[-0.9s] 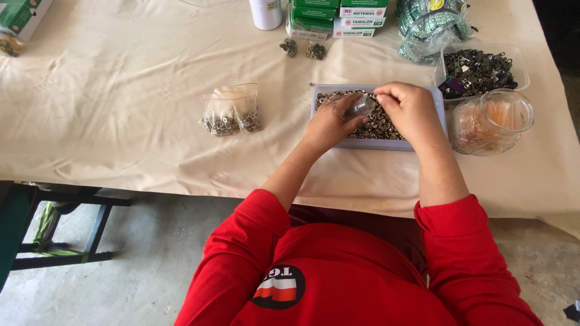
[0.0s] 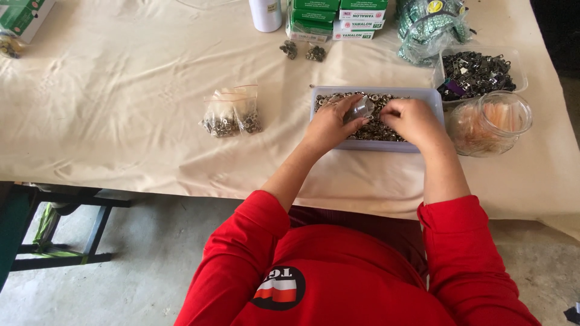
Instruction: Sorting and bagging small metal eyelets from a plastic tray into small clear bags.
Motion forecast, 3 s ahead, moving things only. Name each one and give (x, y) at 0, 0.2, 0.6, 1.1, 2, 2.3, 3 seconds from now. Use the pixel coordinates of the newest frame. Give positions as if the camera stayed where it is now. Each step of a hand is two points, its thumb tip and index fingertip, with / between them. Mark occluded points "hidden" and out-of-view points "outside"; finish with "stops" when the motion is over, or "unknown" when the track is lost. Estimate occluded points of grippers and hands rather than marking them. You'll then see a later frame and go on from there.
small metal eyelet: hidden (385, 97) (372, 98) hidden hidden hidden hidden
right hand: (384, 118)/(382, 116) (389, 104)/(386, 100) (380, 102)/(376, 98) (379, 99)/(375, 96) (377, 100)/(374, 97) (374, 103)/(370, 98) (377, 115)/(374, 110)

